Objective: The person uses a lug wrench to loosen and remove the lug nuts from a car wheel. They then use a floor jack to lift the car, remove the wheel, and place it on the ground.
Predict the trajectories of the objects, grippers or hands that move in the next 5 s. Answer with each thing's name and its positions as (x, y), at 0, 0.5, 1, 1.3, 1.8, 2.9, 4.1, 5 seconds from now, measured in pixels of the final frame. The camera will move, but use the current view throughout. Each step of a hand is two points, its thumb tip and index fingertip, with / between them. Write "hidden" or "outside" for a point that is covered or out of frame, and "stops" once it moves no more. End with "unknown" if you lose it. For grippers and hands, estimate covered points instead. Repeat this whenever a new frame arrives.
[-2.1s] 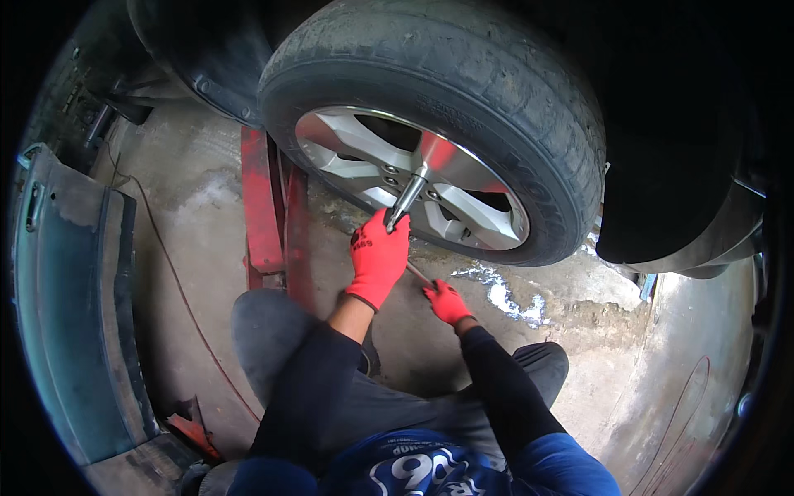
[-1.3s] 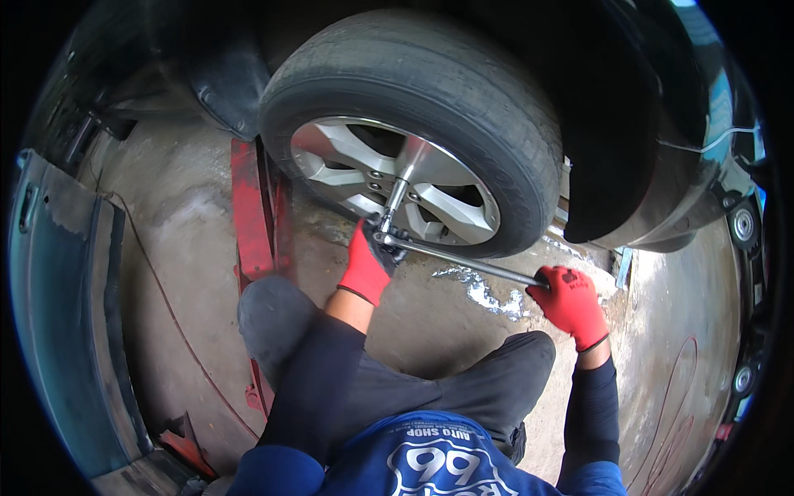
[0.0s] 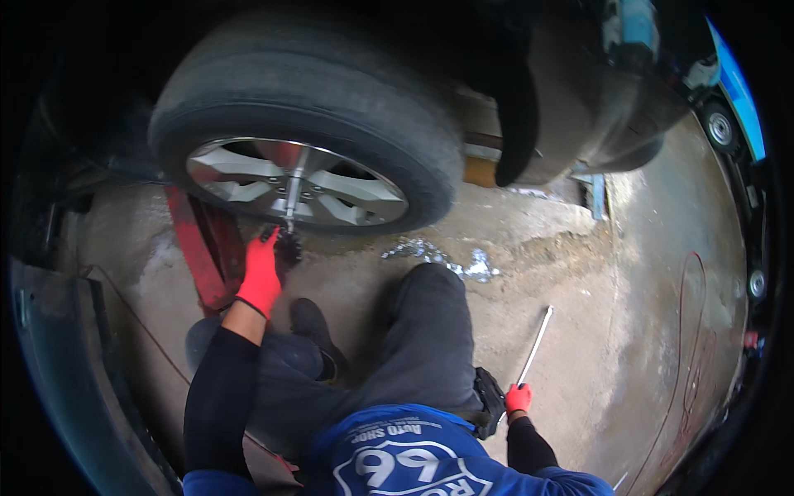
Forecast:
long chrome wrench handle: (531, 356) (537, 316) (537, 316) (537, 316) (537, 316) (537, 316) (537, 316) hidden
chrome socket with extension: (292, 201) (294, 204) (298, 206) (306, 200) (303, 204) (298, 208) (318, 254) (410, 255)
left hand: (279, 225)/(287, 230) (291, 228)/(295, 228) (285, 232)/(297, 231) (288, 233)/(302, 233) (295, 230)/(305, 232) (291, 230)/(296, 229) (299, 241)/(312, 241) (235, 314)/(237, 324)
right hand: (518, 378)/(521, 385) (310, 202)/(300, 218) (312, 192)/(303, 202) (314, 190)/(304, 200) (311, 185)/(302, 196) (305, 188)/(297, 194) (314, 263)/(293, 247) (415, 263)/(409, 259)

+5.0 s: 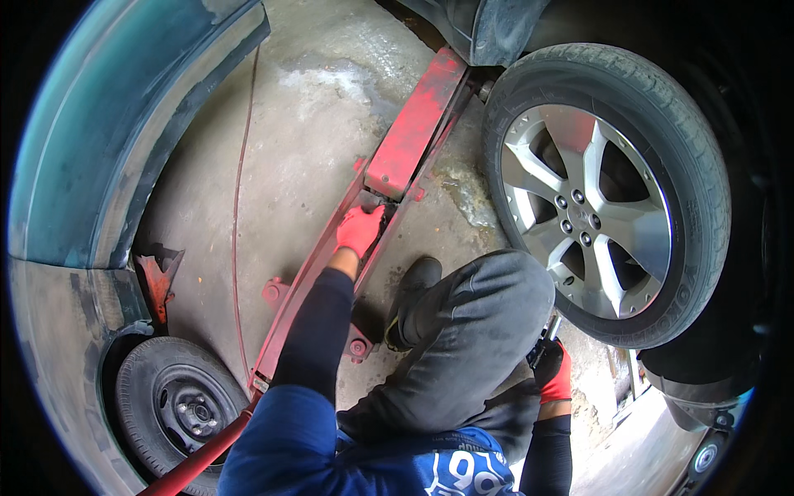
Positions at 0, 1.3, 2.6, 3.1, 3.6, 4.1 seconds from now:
chrome socket with extension: (550, 332) hidden hidden hidden hidden (561, 255)
left hand: (379, 210)/(363, 214) (365, 215)/(354, 200) (390, 220)/(386, 199) (390, 216)/(382, 201) (383, 218)/(377, 200) (562, 166)/(558, 143)
right hand: (548, 341)/(544, 333) (532, 355)/(531, 347) (558, 335)/(552, 326) (541, 358)/(534, 350) (535, 330)/(528, 322) (560, 256)/(553, 253)

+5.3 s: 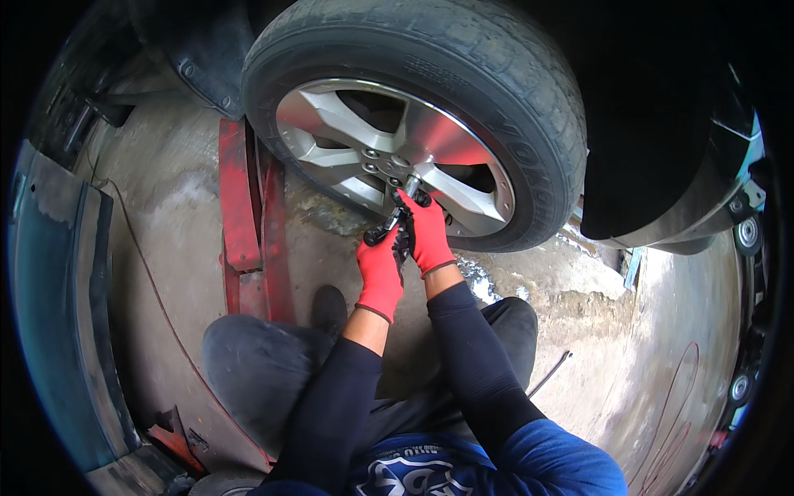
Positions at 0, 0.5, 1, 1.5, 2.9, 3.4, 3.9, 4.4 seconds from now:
chrome socket with extension: (402, 202) (400, 205) (397, 208) (404, 205) (403, 202) (406, 201) (408, 245) (518, 301)
left hand: (373, 219)/(390, 225) (380, 217)/(397, 228) (389, 220)/(400, 234) (396, 225)/(402, 235) (390, 223)/(398, 229) (392, 222)/(394, 224) (371, 220)/(393, 221) (420, 289)/(424, 293)
right hand: (408, 191)/(401, 192) (417, 189)/(404, 198) (415, 192)/(403, 197) (410, 195)/(404, 198) (413, 193)/(405, 197) (408, 196)/(405, 197) (410, 258)/(409, 247) (529, 313)/(534, 297)

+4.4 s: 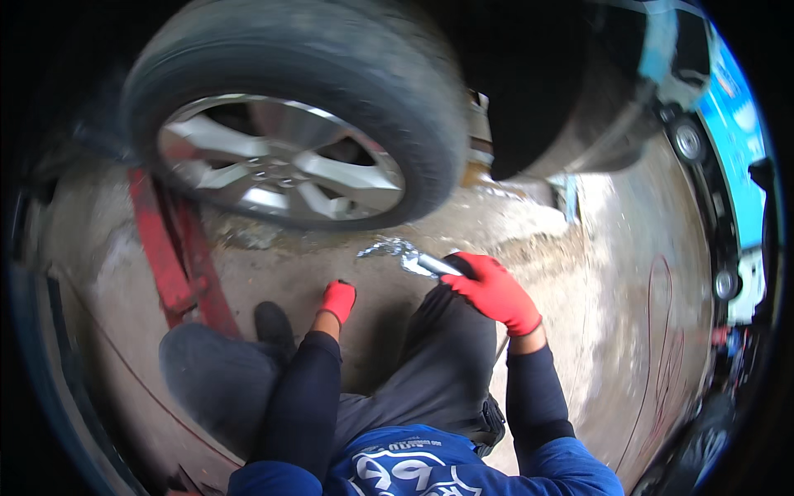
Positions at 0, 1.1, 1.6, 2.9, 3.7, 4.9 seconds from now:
chrome socket with extension: (437, 267) (294, 205) (299, 197) (288, 205) stops
left hand: (351, 280)/(356, 283) (158, 214)/(160, 205) (149, 214)/(158, 208) (271, 230)/(285, 230) stops
right hand: (451, 275)/(455, 257) (294, 206)/(291, 215) (291, 197)/(290, 207) (284, 194)/(283, 202) (286, 196)/(282, 206) (279, 200)/(281, 206)

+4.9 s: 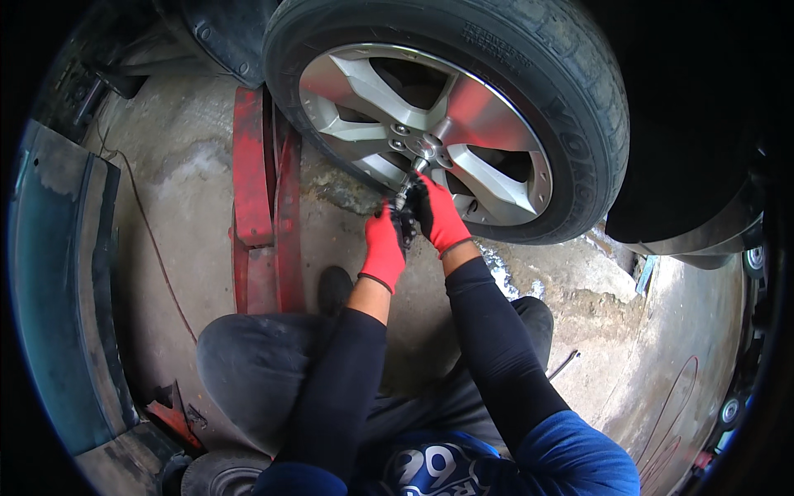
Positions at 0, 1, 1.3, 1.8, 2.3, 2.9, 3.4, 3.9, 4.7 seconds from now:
chrome socket with extension: (411, 182) (494, 259) (547, 372) (547, 397) (400, 191) (402, 154) (397, 149) (390, 162) (391, 165)
chrome lug nut: hidden (492, 258) (524, 315) (551, 372) hidden hidden hidden hidden hidden
left hand: (386, 195)/(404, 205) (358, 225)/(375, 238) (362, 230)/(367, 243) (368, 193)/(371, 206) (332, 122)/(313, 115) (297, 137)/(285, 132) (333, 169)/(314, 158) (367, 183)/(377, 193) (375, 186)/(381, 194)
right hand: (411, 173)/(408, 179) (479, 271)/(480, 253) (541, 370)/(541, 364) (556, 387)/(546, 390) (403, 200)/(396, 206) (392, 150)/(385, 156) (387, 144)/(381, 156) (395, 155)/(388, 160) (391, 155)/(385, 162)

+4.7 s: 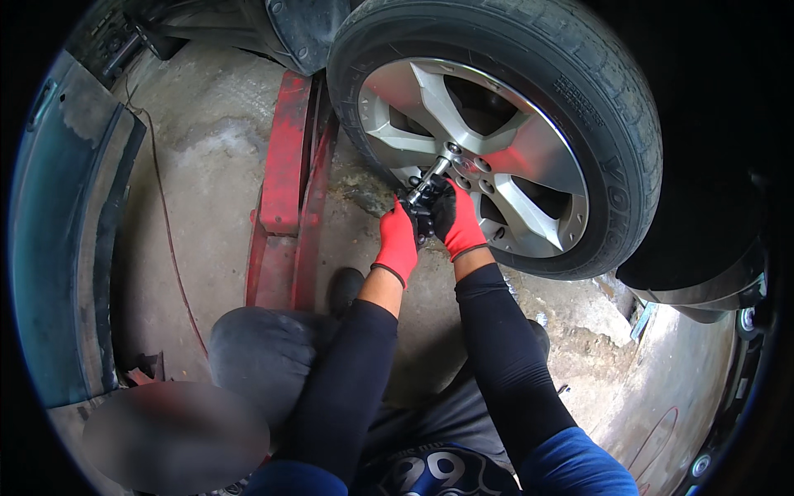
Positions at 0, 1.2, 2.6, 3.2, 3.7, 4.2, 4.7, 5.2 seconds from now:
chrome socket with extension: (429, 180) (428, 180) (429, 231) (441, 163) (449, 161) (430, 173) stops
left hand: (410, 197)/(414, 206) (407, 197)/(413, 210) (405, 207)/(424, 209) (330, 84)/(346, 99) (314, 89)/(308, 123) (423, 192)/(415, 195) (407, 185)/(421, 202) (415, 188)/(414, 197)
right hand: (432, 170)/(424, 176) (438, 171)/(430, 175) (431, 247)/(438, 235) (447, 161)/(434, 164) (446, 154)/(441, 160) (439, 155)/(437, 157) (436, 161)/(427, 164) (433, 162)/(431, 167)

